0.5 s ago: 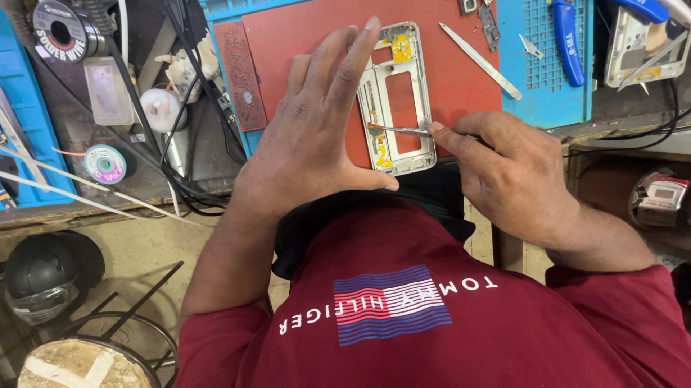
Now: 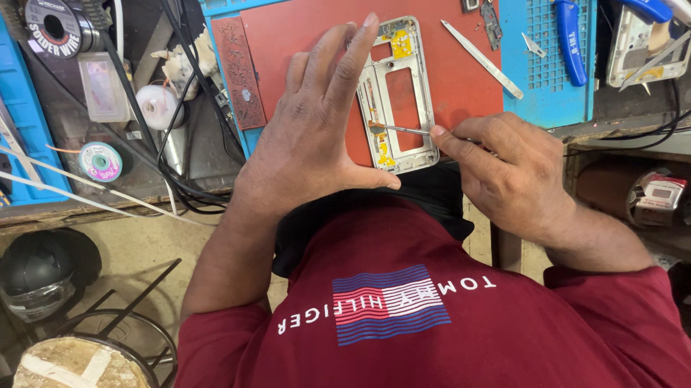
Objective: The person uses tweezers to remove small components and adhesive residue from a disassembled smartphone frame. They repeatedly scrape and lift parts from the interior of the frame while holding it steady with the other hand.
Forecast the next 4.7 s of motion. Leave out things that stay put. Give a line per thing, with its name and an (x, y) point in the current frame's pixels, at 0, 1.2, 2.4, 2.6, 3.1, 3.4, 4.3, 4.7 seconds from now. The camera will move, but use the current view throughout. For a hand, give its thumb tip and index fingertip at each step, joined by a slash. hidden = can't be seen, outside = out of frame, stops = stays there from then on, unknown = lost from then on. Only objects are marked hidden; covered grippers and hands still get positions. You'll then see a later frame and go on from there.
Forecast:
metal tweezers with perforated handle: (419, 131) (398, 124) (417, 137) stops
left hand: (393, 194)/(367, 24) (381, 185)/(358, 20) (378, 187)/(390, 38) (377, 186)/(387, 31) (384, 190)/(388, 22) (385, 193)/(387, 23) (386, 188)/(385, 27) (385, 185)/(378, 25)
right hand: (459, 148)/(435, 134) (444, 154)/(414, 122) (429, 152)/(433, 158) (432, 142)/(434, 154) (434, 140)/(442, 155) (444, 145)/(447, 152) (465, 151)/(440, 128) (440, 152)/(432, 140)

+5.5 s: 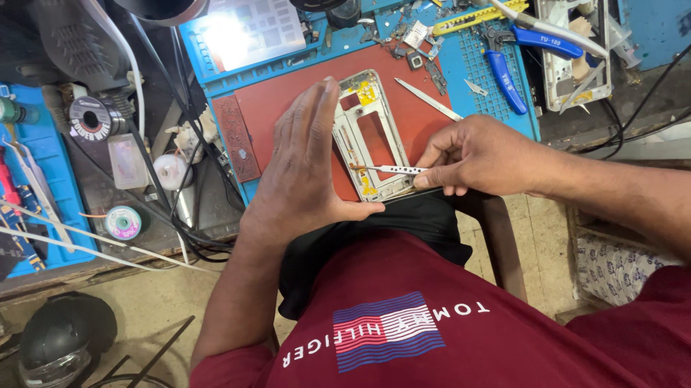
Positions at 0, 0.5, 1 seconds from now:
left hand: (378, 212)/(330, 86) (388, 214)/(326, 81) (372, 212)/(319, 105)
right hand: (419, 183)/(420, 182) (428, 180)/(439, 170) (456, 181)/(425, 159)

